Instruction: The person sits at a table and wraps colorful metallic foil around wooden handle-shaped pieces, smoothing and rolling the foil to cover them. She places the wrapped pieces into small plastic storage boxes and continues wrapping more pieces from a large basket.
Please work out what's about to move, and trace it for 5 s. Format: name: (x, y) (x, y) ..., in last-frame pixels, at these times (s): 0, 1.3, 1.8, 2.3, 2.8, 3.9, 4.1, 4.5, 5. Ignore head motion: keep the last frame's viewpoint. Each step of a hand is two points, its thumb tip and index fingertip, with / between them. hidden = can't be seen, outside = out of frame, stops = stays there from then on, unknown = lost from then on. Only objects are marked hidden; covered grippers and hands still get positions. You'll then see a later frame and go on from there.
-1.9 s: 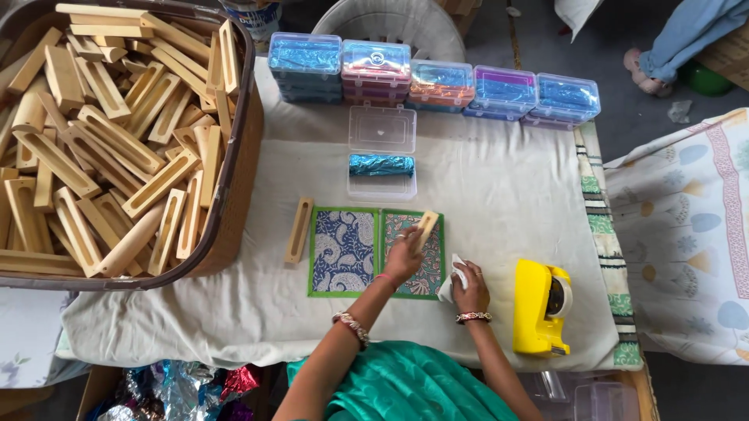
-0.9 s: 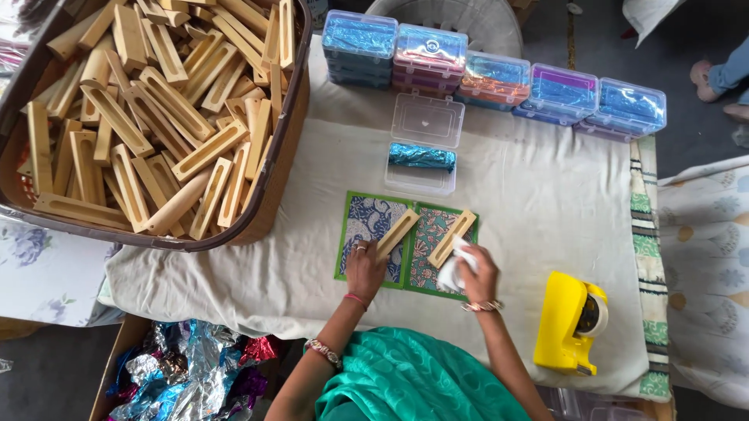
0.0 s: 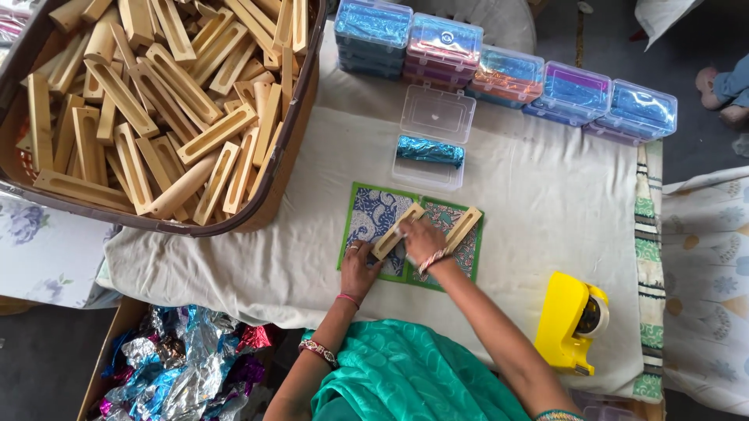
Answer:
slotted wooden handle piece: (397, 232) (393, 230) (409, 230) (384, 218) (371, 225) (348, 195) (347, 195) (350, 197) (391, 225)
white wiping cloth: (412, 237) (408, 233) (419, 228) (402, 259) (404, 260) (469, 266) (467, 264) (463, 260) (403, 246)
left hand: (382, 264)/(373, 248) (379, 247)/(384, 251) (392, 240)/(397, 249) (377, 238)/(385, 240) (364, 244)/(372, 245) (339, 213)/(342, 203) (339, 214)/(342, 203) (342, 215)/(344, 205) (380, 246)/(389, 248)
right hand: (408, 236)/(403, 233) (407, 212)/(402, 202) (428, 207)/(430, 198) (403, 250)/(403, 237) (409, 240)/(413, 238) (471, 244)/(481, 234) (470, 243)/(479, 235) (467, 240)/(475, 234) (406, 240)/(415, 221)

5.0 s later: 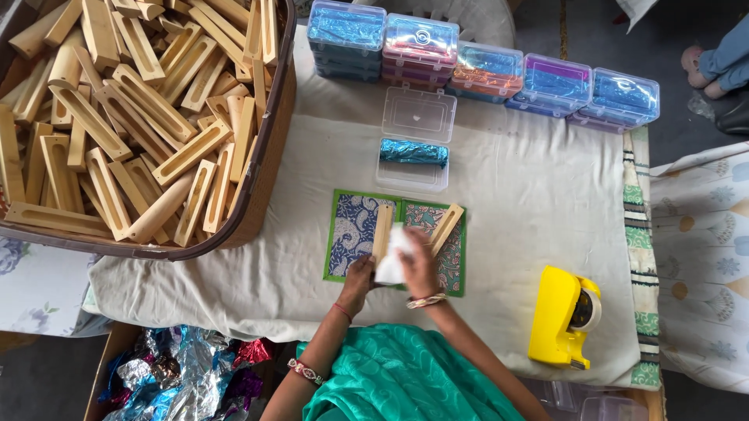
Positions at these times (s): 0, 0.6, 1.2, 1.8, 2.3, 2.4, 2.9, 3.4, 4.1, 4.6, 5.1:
slotted wooden handle piece: (445, 230) (445, 230) (445, 230) (445, 230) (445, 230) (445, 230) (445, 230) (445, 230) (451, 231) (464, 231) (385, 228)
slotted wooden handle piece: (382, 235) (387, 232) (384, 234) (384, 244) (385, 247) (386, 246) (385, 248) (391, 249) (389, 229) (401, 233) (386, 233)
white wiping cloth: (394, 256) (380, 246) (374, 252) (385, 266) (400, 228) (392, 244) (397, 231) (409, 298) (510, 273) stops
left hand: (373, 256)/(381, 257) (378, 262)/(384, 264) (368, 259)/(382, 272) (362, 256)/(376, 270) (366, 258)/(382, 269) (365, 258)/(381, 270) (365, 260)/(378, 273) (366, 258)/(379, 272) (378, 247)/(369, 239) (381, 244)/(374, 214) (369, 246)/(366, 225)
right hand: (398, 249)/(405, 230) (380, 247)/(380, 228) (372, 252)/(369, 242) (390, 264)/(387, 253) (397, 244)/(394, 234) (393, 257)/(389, 247) (403, 233)/(394, 232) (407, 284)/(396, 282) (456, 239)/(443, 222) (466, 246)/(468, 224) (401, 238)/(394, 215)

